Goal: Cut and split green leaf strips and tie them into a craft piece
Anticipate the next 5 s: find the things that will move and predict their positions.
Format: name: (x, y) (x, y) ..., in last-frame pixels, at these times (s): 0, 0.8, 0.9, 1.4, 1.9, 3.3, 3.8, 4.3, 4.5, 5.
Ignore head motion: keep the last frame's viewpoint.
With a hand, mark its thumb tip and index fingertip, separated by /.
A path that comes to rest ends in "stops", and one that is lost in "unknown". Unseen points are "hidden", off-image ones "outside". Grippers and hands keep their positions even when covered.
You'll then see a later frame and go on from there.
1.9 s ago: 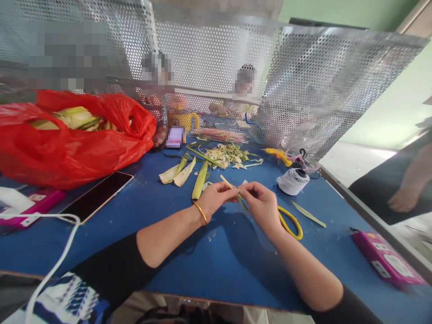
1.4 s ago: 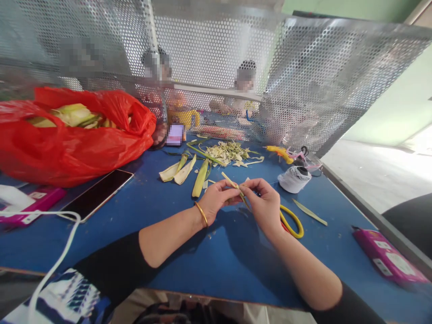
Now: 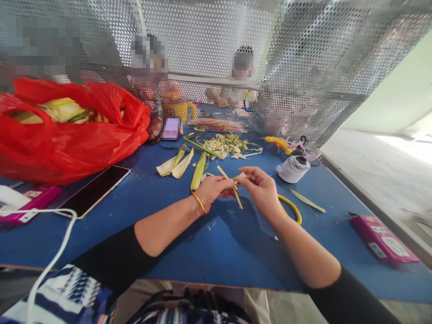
green leaf strip craft piece: (234, 184) (235, 185) (234, 185) (224, 179) (225, 178) (230, 185) (238, 187) (228, 186) (236, 198) (229, 177)
thin white thread: hidden hidden hidden (240, 179) (240, 178) (238, 181) (243, 188) (232, 186) (237, 189) (232, 182)
left hand: (240, 184)/(238, 187) (239, 186)/(238, 190) (238, 186)/(237, 190) (231, 176)/(225, 178) (227, 176)/(228, 179) (234, 185)/(232, 188) (241, 191)/(242, 192) (230, 188)/(230, 192) (239, 202)/(239, 206) (230, 177)/(231, 180)
right hand: (237, 177)/(240, 173) (238, 181)/(238, 188) (235, 182)/(236, 188) (260, 175)/(259, 178) (253, 178)/(254, 182) (243, 179)/(239, 185) (236, 184)/(240, 188) (235, 186)/(232, 191) (237, 185)/(239, 191) (235, 183)/(234, 190)

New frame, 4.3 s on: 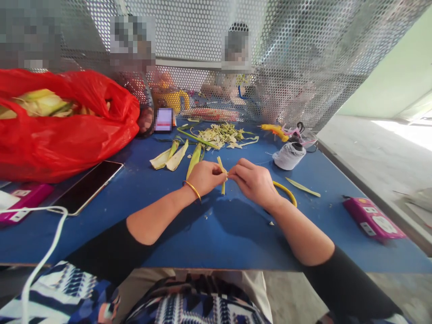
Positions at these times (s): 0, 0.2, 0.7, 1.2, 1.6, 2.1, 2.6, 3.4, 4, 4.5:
green leaf strip craft piece: (223, 176) (232, 186) (224, 166) (224, 169) (233, 185) (220, 165) (228, 167) (228, 167) (228, 170) (227, 187)
thin white thread: (227, 176) (233, 177) (227, 171) (224, 178) (239, 172) (226, 173) (234, 169) (232, 170) (227, 171) (226, 184)
left hand: (226, 178)/(226, 181) (234, 191)/(235, 194) (226, 166)/(226, 169) (225, 170)/(227, 174) (235, 188)/(238, 189) (220, 166)/(222, 169) (228, 170)/(231, 171) (228, 168)/(231, 171) (220, 170)/(219, 174) (227, 193)/(220, 195)
right hand: (230, 174)/(228, 180) (233, 174)/(235, 179) (230, 172)/(229, 179) (228, 180)/(224, 187) (239, 164)/(242, 169) (230, 178)/(231, 186) (234, 168)/(239, 173) (230, 170)/(235, 176) (231, 173)/(234, 180) (227, 186)/(227, 188)

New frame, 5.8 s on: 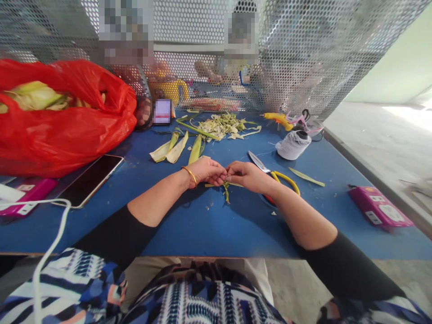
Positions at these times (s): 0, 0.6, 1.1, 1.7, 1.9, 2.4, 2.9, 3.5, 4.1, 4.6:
green leaf strip craft piece: (226, 187) (226, 186) (227, 186) (227, 186) (226, 184) (227, 182) (226, 181) (227, 182) (226, 177) (225, 176)
left hand: (232, 174)/(226, 176) (233, 178)/(227, 177) (235, 178)/(228, 177) (235, 174)/(225, 173) (234, 173)/(225, 172) (230, 175)/(224, 171) (221, 170)/(224, 173) (223, 168)/(224, 171) (224, 167)/(222, 169) (216, 170)/(215, 172)
right hand: (224, 179)/(231, 183) (225, 173)/(230, 177) (230, 166)/(225, 157) (229, 173)/(230, 176) (228, 175)/(231, 178) (232, 173)/(227, 163) (229, 174)/(226, 170) (226, 172)/(226, 173) (234, 173)/(233, 174) (238, 174)/(238, 176)

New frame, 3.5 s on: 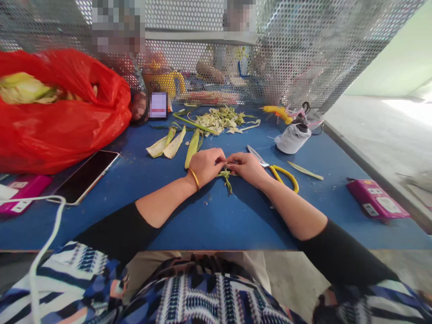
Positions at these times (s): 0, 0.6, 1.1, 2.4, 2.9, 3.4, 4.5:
green leaf strip craft piece: (226, 176) (225, 172) (224, 171) (224, 173) (223, 174) (230, 155) (218, 160)
thin white thread: (226, 163) (228, 164) (228, 166) (226, 166) (223, 159) (235, 155) (239, 152)
left hand: (222, 162)/(223, 165) (222, 162)/(221, 163) (215, 165)/(214, 166) (223, 159)/(220, 162) (226, 154)/(222, 158) (225, 157)/(228, 155) (222, 158)/(221, 161)
right hand: (225, 167)/(224, 168) (233, 168)/(232, 169) (236, 169)/(236, 171) (229, 167)/(230, 168) (221, 166)/(220, 162) (233, 149)/(236, 149) (251, 144)/(249, 142)

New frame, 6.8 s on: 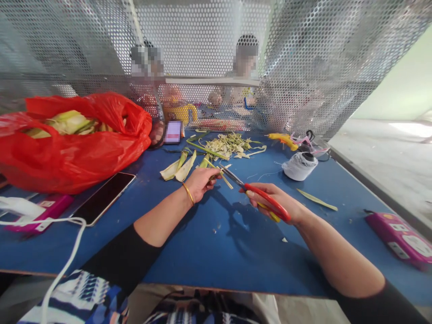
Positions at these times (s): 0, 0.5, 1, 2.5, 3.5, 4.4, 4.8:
green leaf strip craft piece: (221, 173) (221, 173) (219, 173) (213, 162) (214, 163) (215, 167) (219, 166)
left hand: (222, 172)/(221, 174) (221, 172)/(221, 174) (222, 169)/(222, 171) (213, 161)/(215, 161) (213, 160)/(216, 160) (220, 161)/(215, 161) (223, 167)/(224, 167)
right hand: (242, 194)/(248, 200) (236, 196)/(250, 203) (242, 187)/(247, 196) (238, 199)/(239, 191) (238, 197)/(241, 200) (237, 197)/(238, 186) (240, 199)/(241, 186)

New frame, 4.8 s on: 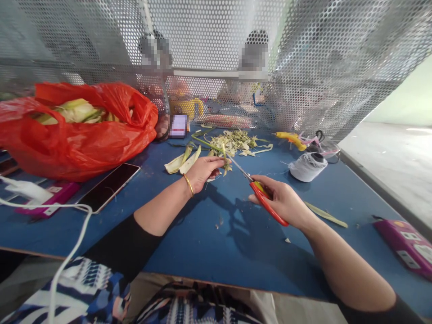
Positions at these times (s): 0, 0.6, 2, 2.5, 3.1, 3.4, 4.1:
green leaf strip craft piece: (225, 162) (225, 163) (227, 164) (222, 160) (222, 164) (223, 166) (216, 159)
red and yellow handled scissors: (254, 184) (253, 184) (259, 180) (259, 185) (257, 185) (257, 186) (263, 179)
left hand: (228, 163)/(229, 163) (226, 163)/(229, 166) (228, 163)/(227, 165) (223, 161)/(220, 159) (223, 165)/(223, 165) (222, 166)/(222, 166) (220, 155)/(214, 151)
right hand: (244, 197)/(245, 183) (246, 196)/(244, 189) (249, 191)/(249, 183) (255, 196)/(254, 181) (255, 194)/(252, 182) (252, 195)/(254, 191) (267, 180)/(249, 182)

